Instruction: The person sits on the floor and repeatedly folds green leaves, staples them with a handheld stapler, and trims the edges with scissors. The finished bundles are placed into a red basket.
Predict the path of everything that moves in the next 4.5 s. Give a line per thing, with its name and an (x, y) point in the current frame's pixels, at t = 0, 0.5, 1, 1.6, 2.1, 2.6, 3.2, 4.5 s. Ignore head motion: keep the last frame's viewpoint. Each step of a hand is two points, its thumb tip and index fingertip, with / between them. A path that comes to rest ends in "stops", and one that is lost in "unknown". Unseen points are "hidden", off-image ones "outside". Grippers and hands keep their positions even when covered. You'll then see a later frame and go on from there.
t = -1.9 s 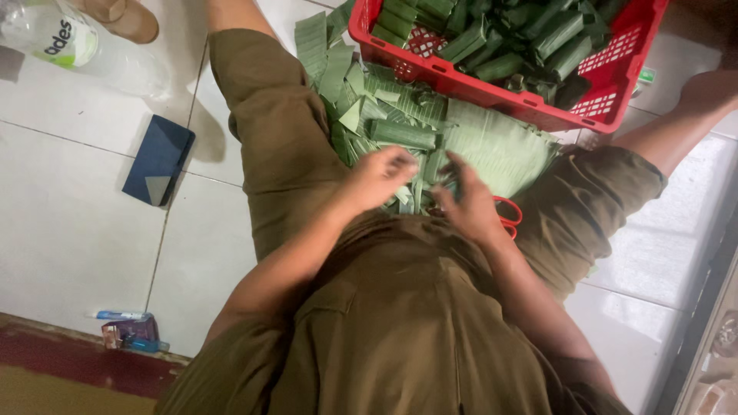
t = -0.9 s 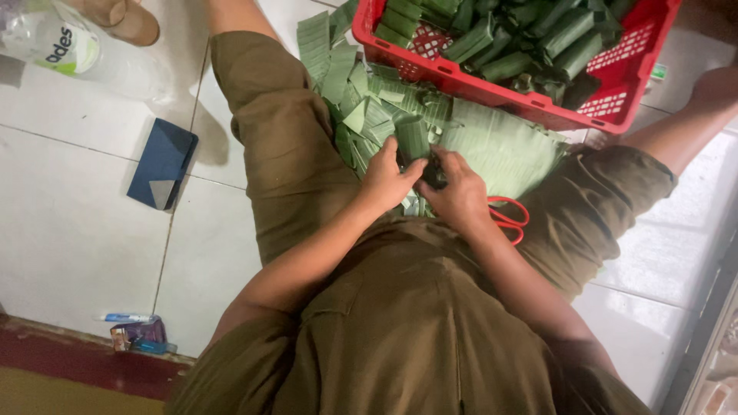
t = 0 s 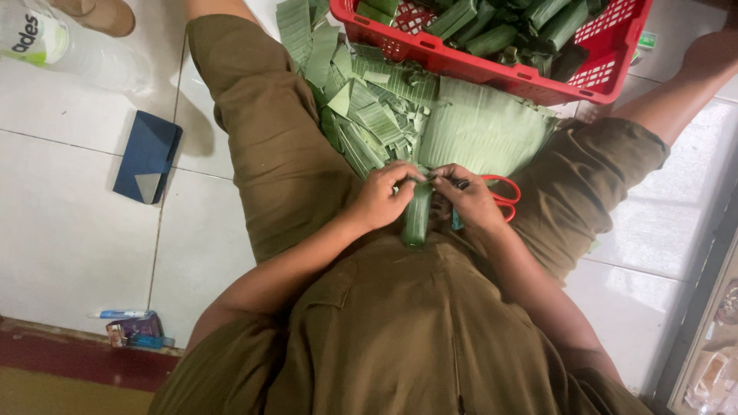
red-handled scissors: (489, 195) (489, 195) (489, 195) (489, 195) (489, 195) (489, 195) (489, 195) (452, 222)
teal stapler: (458, 210) (445, 201) (450, 196) (430, 215) (429, 197) (423, 198) (539, 210) (550, 218)
wrapped banana leaf bundle: (417, 211) (414, 214) (414, 213) (401, 194) (399, 204) (392, 211) (392, 174) (397, 202)
left hand: (413, 181)/(421, 176) (413, 188)/(402, 171) (418, 191)/(410, 187) (406, 160)/(413, 168) (414, 176)/(415, 174) (414, 188)/(413, 188) (393, 139)/(405, 148) (410, 183)/(417, 183)
right hand: (437, 181)/(434, 180) (421, 194)/(424, 187) (428, 187)/(430, 181) (426, 189)/(421, 174) (411, 208)/(427, 179) (408, 210)/(421, 190) (521, 207)/(556, 179) (438, 229)/(463, 219)

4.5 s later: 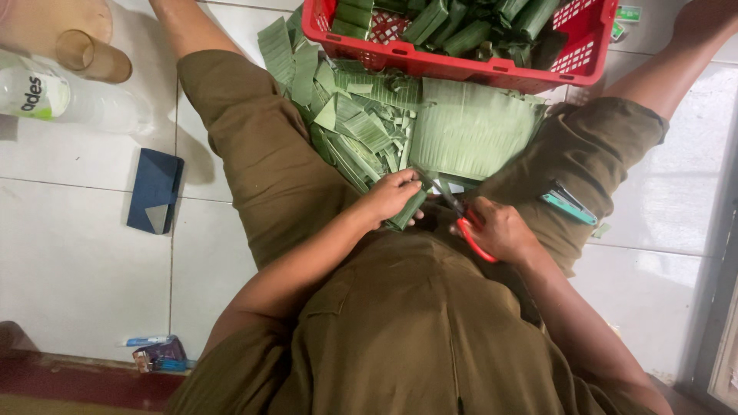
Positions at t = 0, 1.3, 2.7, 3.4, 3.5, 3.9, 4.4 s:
teal stapler: (568, 204) (451, 198) (470, 199) (466, 196) (472, 192) (443, 204) (452, 200)
wrapped banana leaf bundle: (408, 205) (417, 204) (434, 89) (468, 42) stops
banana leaf strip: hidden hidden hidden hidden hidden (431, 179) (438, 192)
left hand: (419, 185)/(427, 184) (425, 172)/(430, 173) (406, 84)/(415, 68) (356, 141)/(364, 137) (363, 136)/(364, 131) (423, 195)/(423, 183) (380, 125)/(387, 102)
right hand: (453, 228)/(477, 215) (433, 206)/(450, 173) (455, 201)/(467, 185) (452, 197)/(458, 175) (454, 188)/(460, 178) (433, 157)/(425, 158) (444, 177)/(445, 179)

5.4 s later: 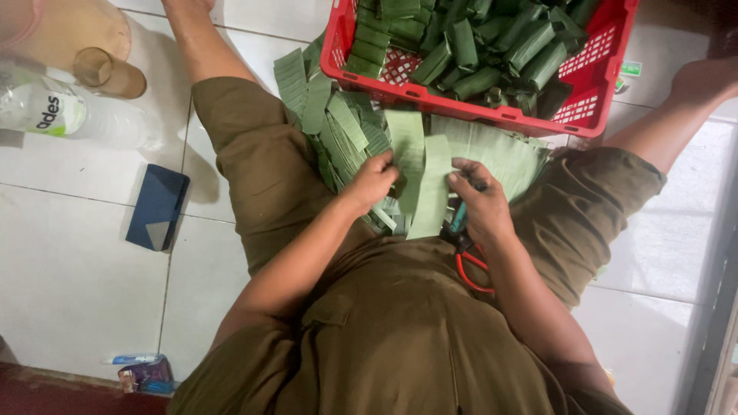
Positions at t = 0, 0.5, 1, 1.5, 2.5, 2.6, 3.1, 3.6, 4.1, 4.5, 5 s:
teal stapler: (460, 212) (463, 190) (471, 173) (456, 98) hidden hidden hidden (460, 198) (442, 218) (425, 208) (476, 183)
banana leaf strip: (431, 188) (428, 182) (433, 174) (420, 200) (428, 207) (428, 205) (428, 211) (430, 187) (415, 181) (401, 198) hidden
banana leaf strip: (405, 156) (419, 188) (422, 189) (407, 203) (414, 210) (414, 205) (415, 215) hidden hidden hidden hidden
small green leaf roll: hidden hidden hidden (439, 99) (446, 105) (446, 162) (424, 182) (427, 198) (418, 196) (406, 201) (451, 175)
left hand: (400, 170)/(413, 161) (407, 188)/(420, 178) (423, 168)/(429, 179) (416, 192)/(423, 186) (410, 179)/(424, 180) (402, 167)/(428, 173) (416, 169)/(422, 167) (417, 181)/(430, 180) (411, 176)/(420, 172) (402, 204)/(405, 194) (422, 163)/(409, 146)
right hand: (453, 178)/(453, 165) (450, 163)/(461, 146) (448, 168)/(456, 161) (448, 91)/(444, 80) (448, 127)/(460, 95) (450, 180)/(457, 151) (464, 201)/(466, 179) (437, 192)/(448, 185) (423, 210)/(429, 193) (411, 213)/(418, 194) (454, 179)/(465, 163)

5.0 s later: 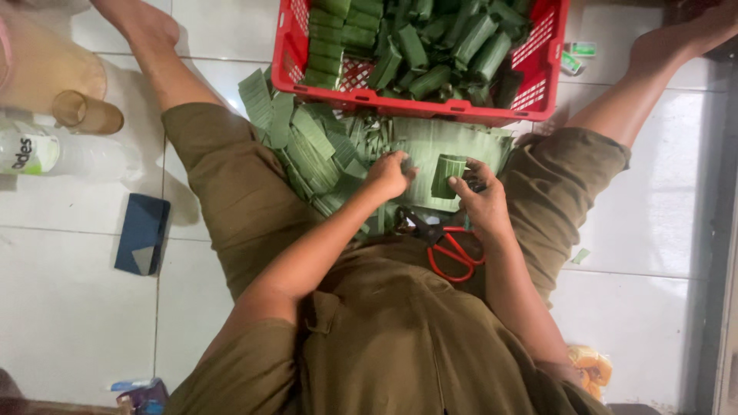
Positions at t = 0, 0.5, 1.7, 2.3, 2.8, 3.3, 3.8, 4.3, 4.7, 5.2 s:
teal stapler: (474, 182) (474, 178) (451, 180) (436, 183) (445, 191) (450, 206) (451, 215) (451, 193) stops
large banana leaf wrapper: (436, 156) (427, 163) (401, 178) (405, 183) (400, 196) (400, 207) (407, 221) stops
left hand: (420, 168)/(404, 153) (398, 139)/(390, 141) (407, 178)/(410, 160) (410, 171)/(414, 153) (412, 183)/(413, 158) (418, 193)/(412, 161) (413, 176)/(416, 172) (415, 181)/(418, 176) (416, 182)/(420, 180) (413, 180)/(422, 183)
right hand: (451, 181)/(461, 163) (454, 170)/(465, 155) (434, 175)/(436, 156) (415, 188)/(426, 164) (431, 175)/(430, 172) (434, 174)/(432, 169) (431, 175)/(430, 177) (429, 189)/(430, 186) (431, 191)/(432, 185) (432, 184)/(432, 187)

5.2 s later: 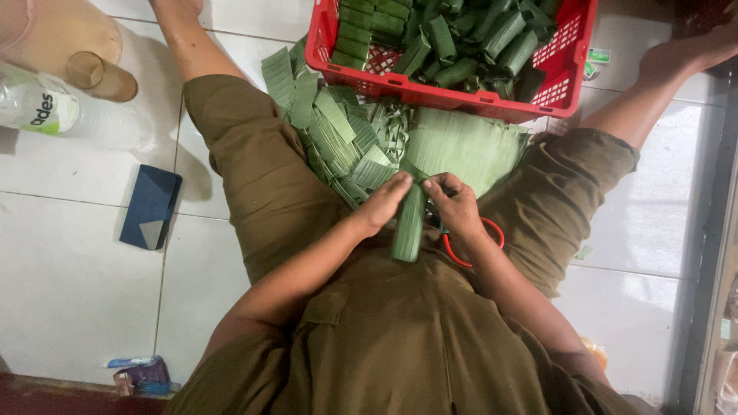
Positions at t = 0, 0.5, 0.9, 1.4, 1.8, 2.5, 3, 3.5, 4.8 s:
teal stapler: (446, 194) (440, 208) (426, 205) (418, 203) (445, 179) (448, 194) (442, 223) (438, 216) (426, 205)
large banana leaf wrapper: (409, 219) (389, 214) (387, 224) (383, 227) (397, 207) (412, 192) (406, 226) (408, 229) (397, 216)
left hand: (408, 178)/(415, 182) (399, 170)/(406, 176) (411, 186)/(411, 186) (411, 190)/(407, 191) (409, 171)/(419, 171) (414, 184)/(413, 160) (403, 204)/(409, 199) (409, 211)/(399, 197) (408, 187)/(408, 189)
right hand: (426, 183)/(425, 186) (415, 207)/(414, 193) (411, 217)/(422, 186) (410, 213)/(424, 197) (427, 180)/(432, 155) (433, 181)/(434, 173) (423, 200)/(420, 195) (419, 211)/(420, 204) (410, 218)/(421, 188)

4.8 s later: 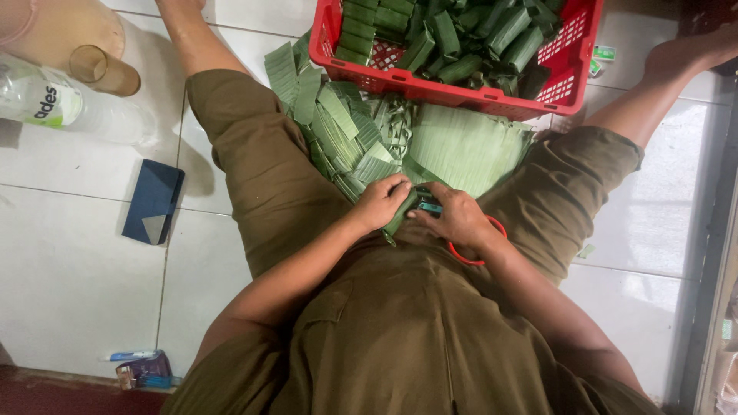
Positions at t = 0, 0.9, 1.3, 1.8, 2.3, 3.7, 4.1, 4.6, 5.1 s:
teal stapler: (428, 204) (449, 180) (438, 212) (526, 156) hidden (426, 146) (445, 141) (443, 154) (434, 163)
large banana leaf wrapper: (399, 214) (404, 178) (412, 179) (574, 54) stops
banana leaf strip: hidden hidden hidden hidden (380, 141) (400, 143) (409, 150) (405, 161) (401, 180)
left hand: (410, 185)/(410, 188) (402, 154)/(411, 150) (396, 167)/(399, 161) (371, 156)/(373, 149) (370, 160)/(371, 151) (360, 150)/(366, 150) (358, 144)/(348, 126) (399, 157)/(406, 147) (402, 174)/(402, 167)
right hand: (411, 217)/(423, 187) (432, 178)/(434, 173) (413, 190)/(413, 179) (545, 110)/(534, 107) (386, 157)/(398, 138) (412, 145)/(417, 143) (424, 140)/(426, 140) (417, 152)/(420, 154) (414, 162)/(417, 158)

